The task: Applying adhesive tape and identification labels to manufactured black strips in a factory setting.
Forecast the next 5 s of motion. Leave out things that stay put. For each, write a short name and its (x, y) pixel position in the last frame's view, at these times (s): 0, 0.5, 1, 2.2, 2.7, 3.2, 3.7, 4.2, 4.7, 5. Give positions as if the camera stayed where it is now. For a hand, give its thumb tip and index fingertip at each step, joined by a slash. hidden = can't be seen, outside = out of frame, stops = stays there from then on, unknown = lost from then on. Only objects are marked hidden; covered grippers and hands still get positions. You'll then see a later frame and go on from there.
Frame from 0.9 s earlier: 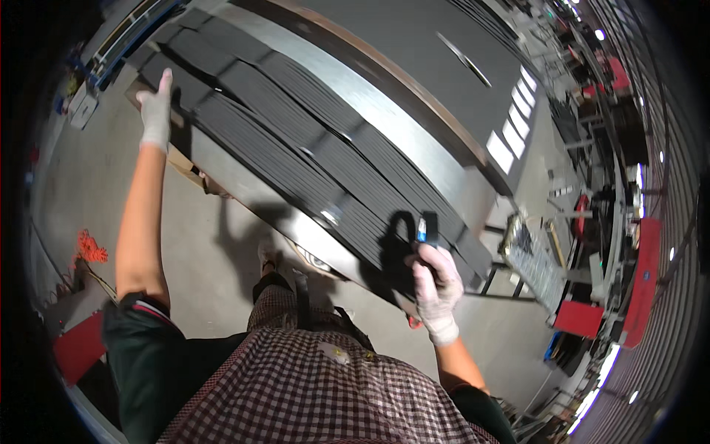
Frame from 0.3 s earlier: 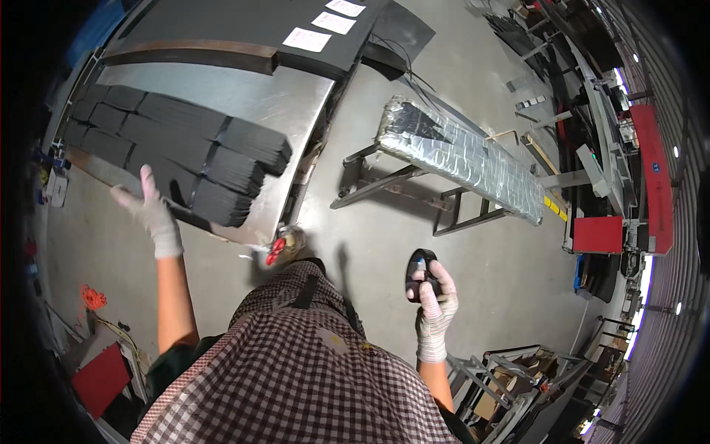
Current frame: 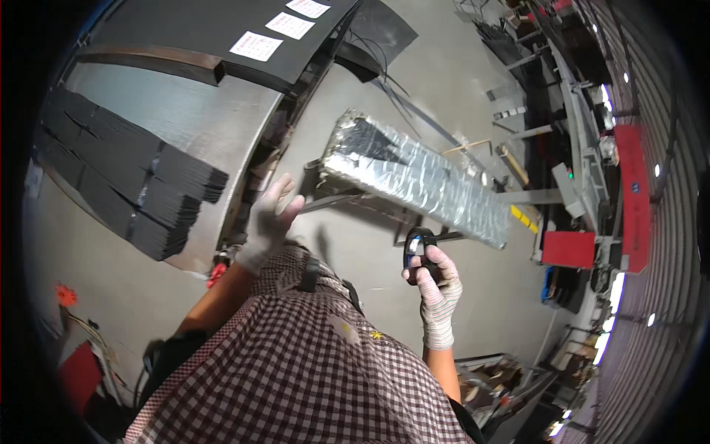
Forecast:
black tape roll: (419, 254) (458, 159) (444, 158) (397, 72) (414, 99) (407, 113) hidden hidden hidden (356, 87)
stack of black strips with white label: (177, 33) (177, 33) (177, 33) (177, 33) (177, 33) (177, 33) (211, 63) (202, 61) (233, 49) (251, 49)
left hand: (299, 200)/(287, 177) (320, 72)/(304, 63) outside (147, 248)/(137, 248) (142, 309)/(133, 317) (225, 89)/(212, 111) (241, 75)/(227, 94) (249, 79)/(240, 82) (272, 79)/(255, 90) (318, 94)/(306, 101)
right hand: (419, 273)/(429, 252) (455, 164)/(452, 156) (439, 154)/(442, 163) (398, 64)/(397, 72) (408, 94)/(410, 103) (402, 113)/(402, 117) (299, 61)/(297, 71) (296, 79)/(293, 79) (316, 60)/(316, 73) (362, 99)/(363, 97)

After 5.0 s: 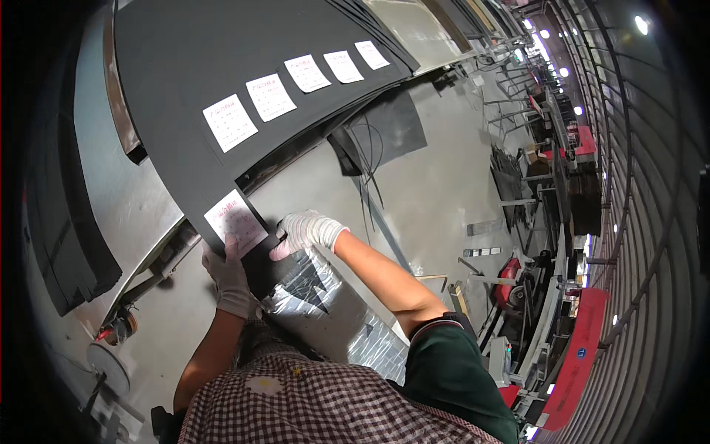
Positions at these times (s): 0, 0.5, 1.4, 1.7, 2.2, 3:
black tape roll: (283, 233) (258, 267) (284, 206) (275, 218) (249, 256) hidden
stack of black strips with white label: (175, 139) (188, 181) (208, 189) (211, 190) (196, 184) (208, 186)
left hand: (229, 232)/(221, 225) (259, 288)/(247, 278) (245, 219)/(264, 205) (227, 241)/(234, 234) (245, 246)/(227, 217) (212, 241)/(201, 235)
right hand: (278, 257)/(289, 245) (273, 297)/(234, 284) (237, 271)/(244, 219) (237, 269)/(239, 218) (245, 274)/(238, 240) (276, 216)/(264, 206)

